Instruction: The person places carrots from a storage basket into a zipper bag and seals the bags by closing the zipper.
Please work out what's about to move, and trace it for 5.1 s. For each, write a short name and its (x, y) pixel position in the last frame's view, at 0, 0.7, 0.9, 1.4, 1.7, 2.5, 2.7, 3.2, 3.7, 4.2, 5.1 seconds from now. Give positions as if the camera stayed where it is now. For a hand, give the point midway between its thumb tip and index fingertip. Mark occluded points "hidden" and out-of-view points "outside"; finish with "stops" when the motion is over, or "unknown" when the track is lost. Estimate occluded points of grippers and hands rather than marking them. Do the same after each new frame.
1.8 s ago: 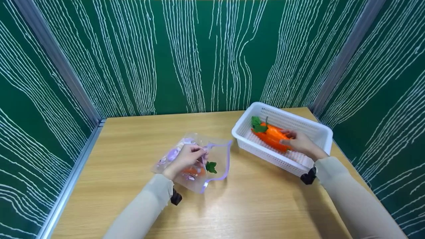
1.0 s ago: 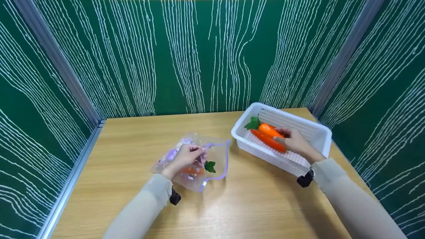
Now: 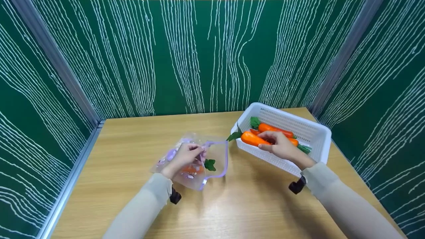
carrot with broad green leaves: (254, 139) (244, 152) (241, 155) (235, 158) (230, 156) (224, 155) (223, 155) (223, 154) (217, 157) (213, 160) (208, 162)
right hand: (265, 141) (255, 152) (252, 156) (247, 159) (241, 157) (236, 155) (237, 156) (242, 154) (236, 157) (229, 160) (221, 163)

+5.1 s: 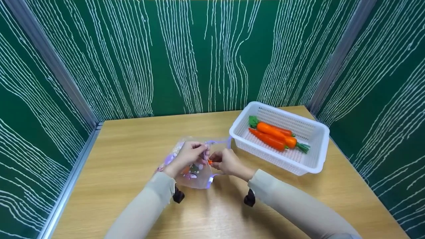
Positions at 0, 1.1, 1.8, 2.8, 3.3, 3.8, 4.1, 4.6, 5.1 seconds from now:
right hand: (220, 162) (248, 139) (266, 133) (277, 135) (282, 138) (283, 140) (283, 141) (284, 147) (287, 151)

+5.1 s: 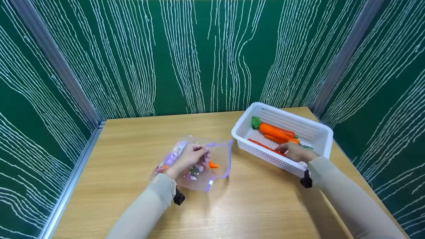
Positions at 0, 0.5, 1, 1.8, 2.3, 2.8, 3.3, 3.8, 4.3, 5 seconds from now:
long red-orange carrot with short stem: (269, 148) (270, 148) (270, 147) (275, 142) (272, 138) (269, 134) (264, 135) (258, 140) (253, 148) (244, 158)
right hand: (289, 153) (290, 153) (287, 147) (290, 140) (288, 137) (288, 134) (283, 134) (278, 137) (273, 143) (269, 153)

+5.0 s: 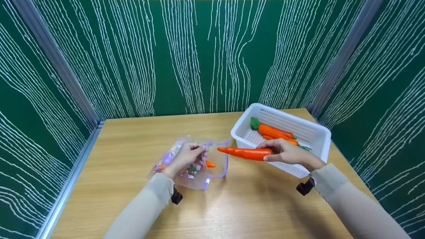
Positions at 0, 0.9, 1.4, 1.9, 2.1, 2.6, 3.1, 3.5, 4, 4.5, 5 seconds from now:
long red-orange carrot with short stem: (248, 153) (235, 165) (226, 168) (217, 168) (215, 169) (209, 170) (206, 171) (205, 171) (206, 171) (201, 172) (197, 172)
right hand: (268, 153) (255, 164) (246, 165) (239, 166) (236, 166) (228, 166) (225, 167) (229, 166) (231, 166) (227, 167) (222, 169)

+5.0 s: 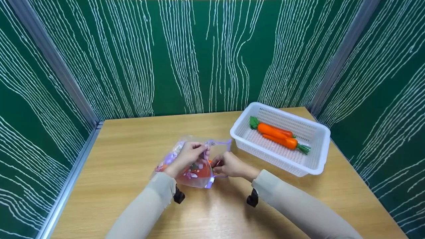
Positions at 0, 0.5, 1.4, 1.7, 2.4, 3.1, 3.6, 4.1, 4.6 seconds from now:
right hand: (222, 168) (222, 166) (247, 146) (254, 142) (263, 144) (263, 148) (261, 153) (262, 149) (267, 135)

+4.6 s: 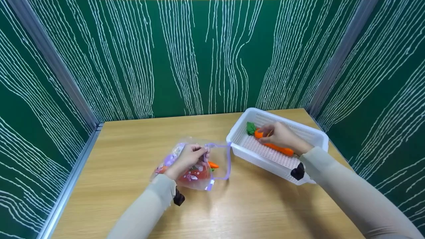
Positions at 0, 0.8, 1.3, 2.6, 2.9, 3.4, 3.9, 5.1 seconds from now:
carrot with bushy green top: (261, 135) (261, 135) (261, 135) (268, 137) (267, 136) (267, 133) (269, 128) (264, 124)
right hand: (266, 136) (274, 128) (278, 128) (279, 138) (281, 138) (282, 136) (284, 131) (280, 128)

